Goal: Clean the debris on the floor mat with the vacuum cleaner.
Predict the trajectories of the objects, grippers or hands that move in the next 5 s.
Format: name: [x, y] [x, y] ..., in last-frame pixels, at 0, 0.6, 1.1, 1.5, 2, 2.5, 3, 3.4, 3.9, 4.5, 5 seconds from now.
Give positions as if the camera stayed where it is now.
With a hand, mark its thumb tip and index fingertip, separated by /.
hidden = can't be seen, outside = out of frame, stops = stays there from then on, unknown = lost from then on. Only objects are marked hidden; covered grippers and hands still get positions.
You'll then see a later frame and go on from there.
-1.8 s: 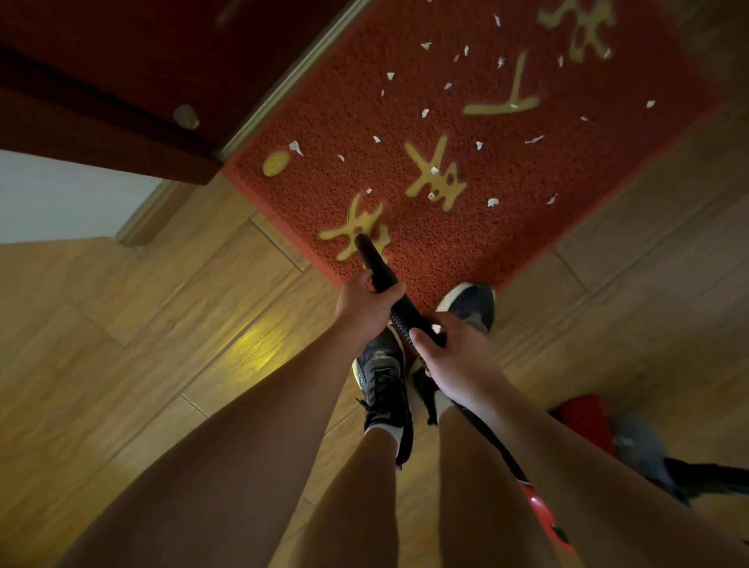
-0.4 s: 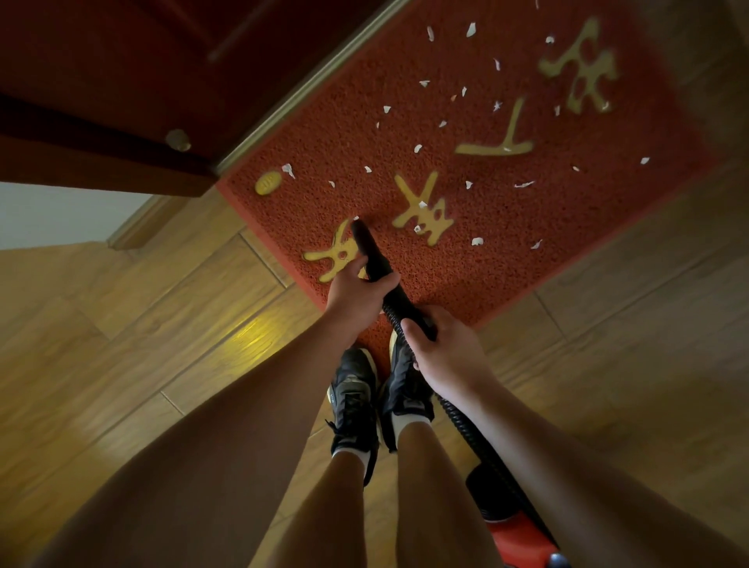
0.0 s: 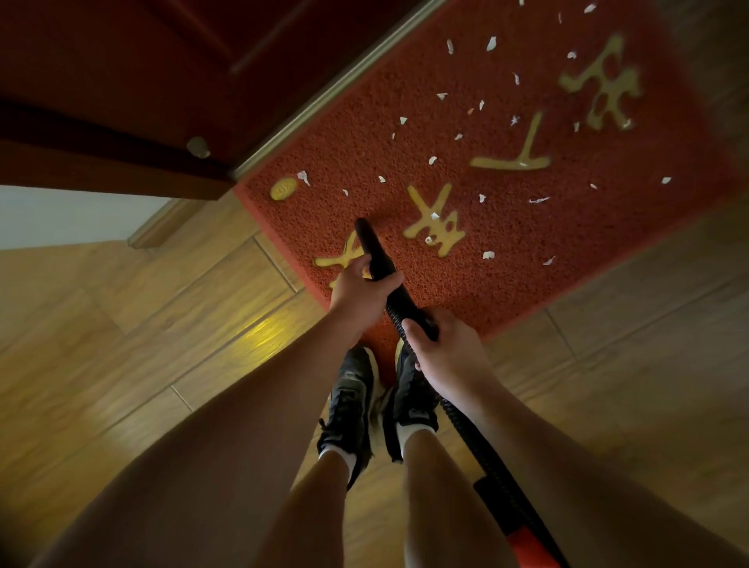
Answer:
black vacuum hose with nozzle: [394, 295] [376, 269] [350, 257] [325, 255] [331, 250] [343, 253] [388, 257] [403, 266] [420, 286] [444, 312] [450, 329]
left hand: [402, 271]/[373, 254] [383, 244]/[356, 227] [365, 231]/[334, 219] [339, 229]/[310, 218] [346, 224]/[318, 210] [360, 226]/[334, 214] [399, 235]/[383, 225] [416, 245]/[400, 234] [430, 266]/[413, 249] [455, 289]/[440, 268] [461, 307]/[442, 282]
right hand: [407, 318]/[410, 323] [383, 288]/[390, 299] [352, 278]/[364, 286] [327, 274]/[341, 284] [330, 270]/[347, 275] [345, 275]/[358, 281] [386, 277]/[400, 281] [403, 287]/[416, 290] [418, 313]/[433, 314] [445, 342]/[457, 339] [451, 362]/[464, 355]

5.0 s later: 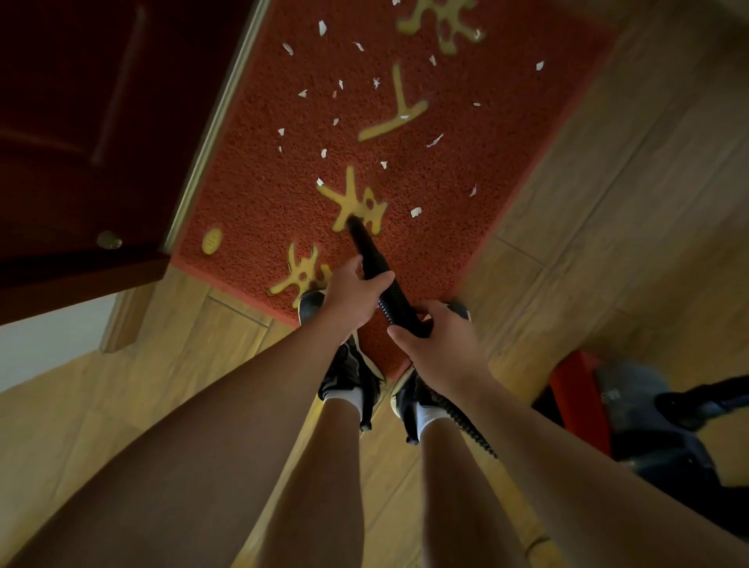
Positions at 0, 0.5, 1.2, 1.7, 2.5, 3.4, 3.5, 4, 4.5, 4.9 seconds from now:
black vacuum hose with nozzle: [389, 293] [396, 303] [411, 289] [437, 289] [480, 286] [514, 252] [508, 242] [478, 223] [476, 215] [460, 220]
left hand: [391, 269]/[372, 255] [399, 279]/[381, 268] [416, 266]/[398, 254] [445, 265]/[420, 252] [485, 264]/[456, 245] [516, 233]/[497, 220] [513, 222]/[490, 209] [481, 199]/[463, 193] [481, 192]/[469, 188] [464, 197]/[456, 191]
right hand: [392, 322]/[408, 310] [400, 332]/[413, 322] [419, 318]/[432, 312] [446, 317]/[454, 309] [492, 315]/[497, 311] [528, 278]/[530, 277] [523, 269]/[524, 268] [493, 244]/[494, 247] [489, 236]/[490, 239] [472, 242]/[476, 241]

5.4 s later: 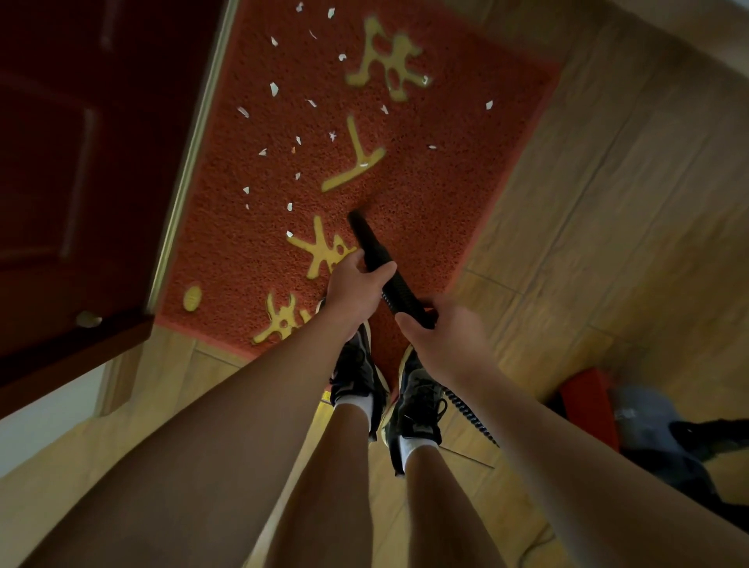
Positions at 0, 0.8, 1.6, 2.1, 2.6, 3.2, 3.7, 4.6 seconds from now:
black vacuum hose with nozzle: [392, 285] [343, 296] [324, 282] [310, 266] [285, 262] [271, 256] [270, 243] [291, 236]
left hand: [395, 258]/[381, 249] [346, 271]/[336, 269] [324, 259]/[309, 251] [316, 243]/[304, 239] [290, 242]/[274, 236] [271, 231]/[265, 232] [275, 218]/[262, 219] [297, 210]/[287, 212]
right hand: [403, 310]/[411, 305] [351, 322]/[370, 326] [331, 307]/[350, 319] [316, 289]/[331, 298] [286, 281]/[303, 295] [276, 275]/[296, 287] [274, 261]/[291, 276] [296, 252]/[314, 268]

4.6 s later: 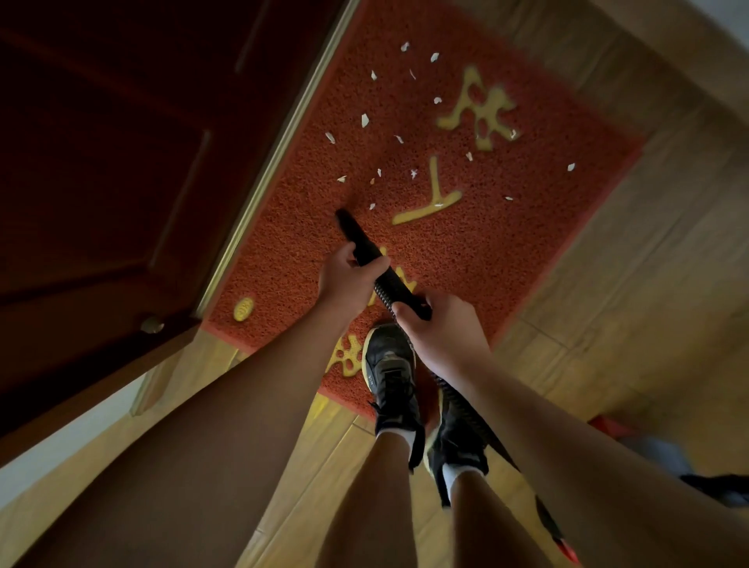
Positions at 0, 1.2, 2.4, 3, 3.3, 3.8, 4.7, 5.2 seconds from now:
black vacuum hose with nozzle: [384, 280] [435, 265] [400, 248] [383, 235] [374, 225] [373, 204] [396, 198] [411, 196]
left hand: [394, 255]/[371, 248] [435, 243]/[401, 231] [400, 227]/[368, 213] [391, 210]/[356, 204] [380, 203]/[345, 192] [377, 186]/[346, 171] [403, 180]/[378, 164] [420, 177]/[392, 165]
right hand: [396, 302]/[408, 318] [456, 286]/[466, 305] [413, 269]/[428, 290] [396, 257]/[417, 278] [385, 245]/[401, 266] [382, 223]/[398, 247] [403, 221]/[417, 245] [418, 218]/[430, 240]

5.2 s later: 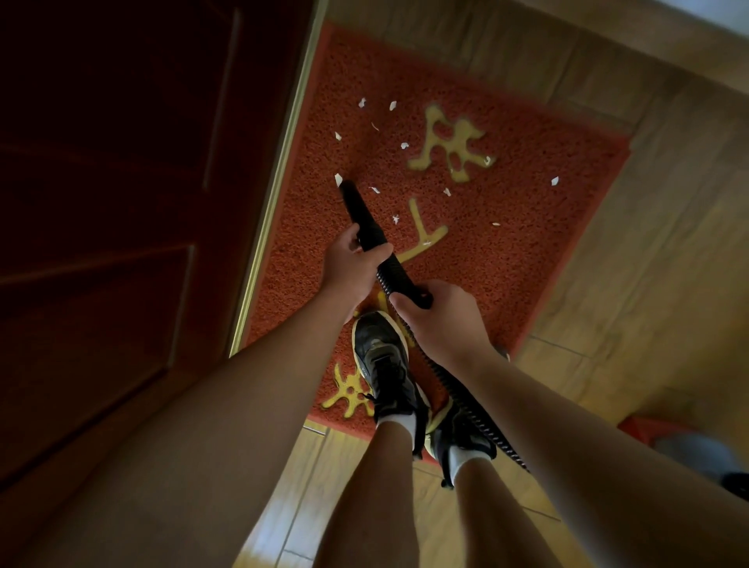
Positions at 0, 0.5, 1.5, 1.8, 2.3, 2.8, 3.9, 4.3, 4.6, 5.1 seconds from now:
black vacuum hose with nozzle: [387, 266] [377, 263] [414, 287] [425, 300] [439, 314] [459, 330] [504, 330] [522, 327] [539, 328] [556, 323]
left hand: [392, 245]/[368, 228] [381, 242]/[352, 225] [420, 267]/[396, 250] [430, 278]/[404, 261] [445, 291]/[415, 271] [463, 307]/[435, 287] [504, 306]/[481, 284] [524, 305]/[498, 280] [535, 306]/[537, 291] [553, 303]/[548, 288]
right hand: [395, 293]/[410, 311] [383, 287]/[402, 309] [422, 315]/[432, 324] [436, 327]/[445, 333] [450, 342]/[457, 351] [473, 360]/[478, 369] [517, 360]/[520, 367] [537, 360]/[538, 369] [549, 359]/[549, 369] [569, 355]/[567, 364]

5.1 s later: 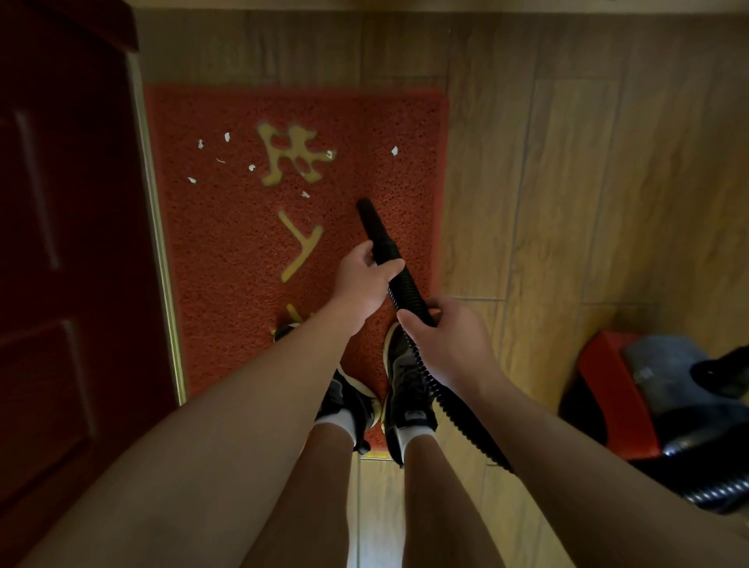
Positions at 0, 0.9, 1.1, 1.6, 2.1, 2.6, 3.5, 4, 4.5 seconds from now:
black vacuum hose with nozzle: [399, 281] [430, 249] [431, 246] [423, 232] [384, 239] [366, 232] [350, 225] [350, 213] [353, 224]
left hand: [399, 263]/[396, 251] [429, 231]/[428, 218] [430, 228]/[429, 215] [421, 214]/[422, 200] [383, 218]/[378, 203] [365, 211]/[356, 196] [350, 206]/[349, 195] [351, 194]/[344, 185] [354, 206]/[350, 193]
right hand: [403, 307]/[411, 315] [433, 273]/[440, 275] [435, 269]/[441, 271] [429, 254]/[436, 255] [391, 262]/[400, 259] [372, 252]/[386, 248] [355, 244]/[366, 242] [353, 230]/[363, 230] [357, 245]/[369, 243]

